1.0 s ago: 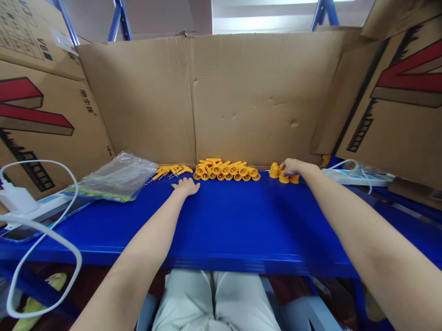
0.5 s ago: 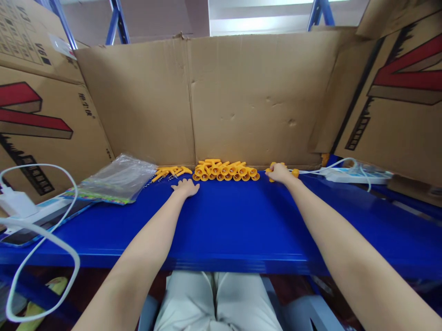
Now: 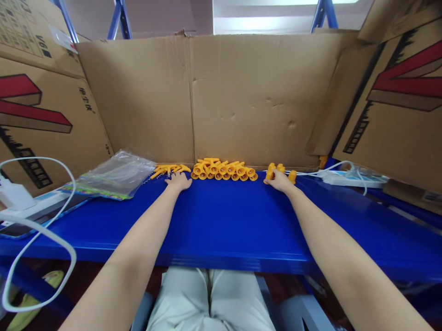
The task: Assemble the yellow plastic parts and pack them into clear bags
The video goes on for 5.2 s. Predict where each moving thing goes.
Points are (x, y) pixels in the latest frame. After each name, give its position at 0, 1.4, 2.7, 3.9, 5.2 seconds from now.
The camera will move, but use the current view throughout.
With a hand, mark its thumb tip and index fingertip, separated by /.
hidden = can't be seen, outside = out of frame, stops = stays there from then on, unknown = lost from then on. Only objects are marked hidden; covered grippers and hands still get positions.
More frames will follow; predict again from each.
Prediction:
yellow bell-shaped plastic sleeve: (269, 176) (268, 176) (229, 182) stops
yellow T-handle corkscrew: (175, 170) (170, 143) (197, 165) (212, 178) (209, 181)
left hand: (191, 178)/(184, 174) (175, 148)/(171, 146) (202, 163)/(202, 163) (216, 179)/(212, 171) (208, 187)/(209, 184)
right hand: (265, 180)/(267, 176) (263, 180)/(265, 176) (231, 185)/(226, 180) (233, 185)/(228, 181) (229, 187)/(221, 181)

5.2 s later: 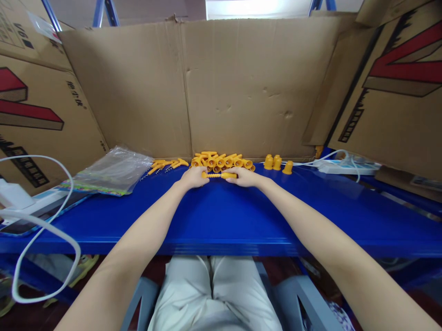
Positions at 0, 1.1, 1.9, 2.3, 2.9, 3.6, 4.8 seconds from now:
left hand: (206, 180)/(207, 177) (206, 179)/(208, 175) (210, 180)/(209, 177) (211, 178)/(212, 172) (212, 180)/(209, 178) (216, 180)/(209, 178) (218, 180)/(211, 176)
right hand: (227, 180)/(219, 174) (227, 169)/(232, 178) (223, 178)/(221, 175) (224, 178)/(228, 181) (224, 178)/(223, 175) (224, 179)/(224, 178) (225, 180)/(228, 179)

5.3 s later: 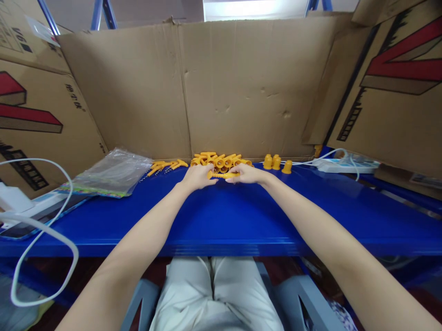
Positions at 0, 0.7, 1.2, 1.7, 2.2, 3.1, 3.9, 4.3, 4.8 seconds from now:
yellow bell-shaped plastic sleeve: (231, 175) (231, 175) (242, 151) (219, 151) (206, 156) (210, 159) stops
yellow T-handle corkscrew: (213, 175) (215, 172) (225, 142) (210, 144) (204, 152) (208, 152) stops
left hand: (217, 180)/(212, 174) (215, 176)/(212, 169) (215, 178)/(214, 175) (212, 180)/(211, 183) (194, 181)/(191, 179) (196, 182)/(193, 181) (187, 174)/(180, 170) (180, 174)/(171, 171) (176, 173)/(174, 170)
right hand: (226, 182)/(233, 183) (226, 180)/(231, 183) (235, 153)/(233, 150) (218, 150)/(213, 144) (206, 157)/(203, 154) (235, 146)/(231, 141) (279, 171)/(282, 168) stops

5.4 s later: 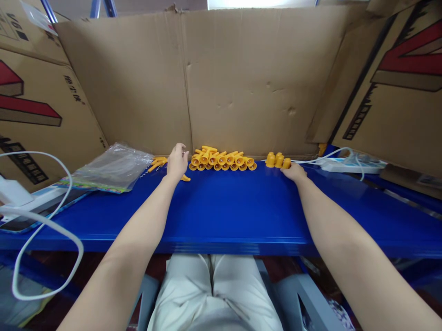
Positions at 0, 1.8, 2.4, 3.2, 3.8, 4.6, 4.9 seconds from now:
yellow bell-shaped plastic sleeve: (286, 164) (287, 163) (270, 144) (234, 170) (226, 172) stops
yellow T-handle corkscrew: (184, 177) (202, 175) (202, 172) (204, 175) (206, 175) stops
left hand: (186, 152)/(187, 148) (200, 179)/(199, 177) (202, 177)/(201, 171) (203, 178)/(202, 173) (207, 180)/(206, 177) (206, 176)/(206, 172) (206, 176)/(206, 173)
right hand: (281, 169)/(283, 166) (282, 168)/(282, 167) (268, 148)/(269, 140) (237, 171)/(235, 168) (229, 176)/(223, 170) (228, 166)/(232, 172) (229, 164)/(233, 174)

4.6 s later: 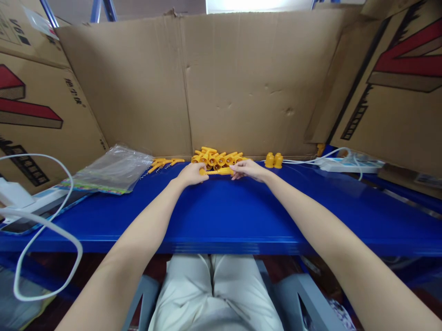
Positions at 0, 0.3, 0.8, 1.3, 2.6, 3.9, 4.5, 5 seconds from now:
left hand: (206, 176)/(206, 173) (206, 177)/(206, 174) (206, 177)/(205, 173) (205, 176)/(205, 173) (211, 176)/(205, 172) (212, 178)/(206, 173) (213, 177)/(206, 173) (217, 178)/(209, 171)
right hand: (228, 167)/(232, 172) (228, 165)/(232, 174) (228, 166)/(232, 176) (230, 160)/(230, 174) (226, 165)/(231, 174) (226, 166)/(230, 175) (221, 178)/(222, 175) (222, 175)/(227, 178)

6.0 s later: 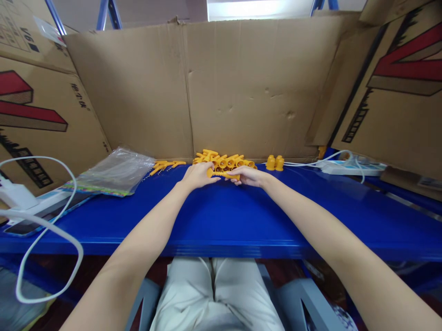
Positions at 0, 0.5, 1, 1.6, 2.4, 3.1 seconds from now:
yellow bell-shaped plastic sleeve: (232, 176) (242, 152) (220, 151) (222, 157) stops
yellow T-handle corkscrew: (212, 173) (223, 149) (216, 144) (215, 151) stops
left hand: (219, 178)/(213, 171) (215, 175)/(211, 174) (214, 179)/(210, 181) (214, 180)/(211, 181) (213, 179)/(210, 181) (178, 174)/(174, 169)
right hand: (225, 176)/(226, 177) (238, 148)/(238, 147) (221, 154)/(213, 147) (252, 151)/(252, 141) (265, 168)/(268, 166) (264, 168)/(267, 166)

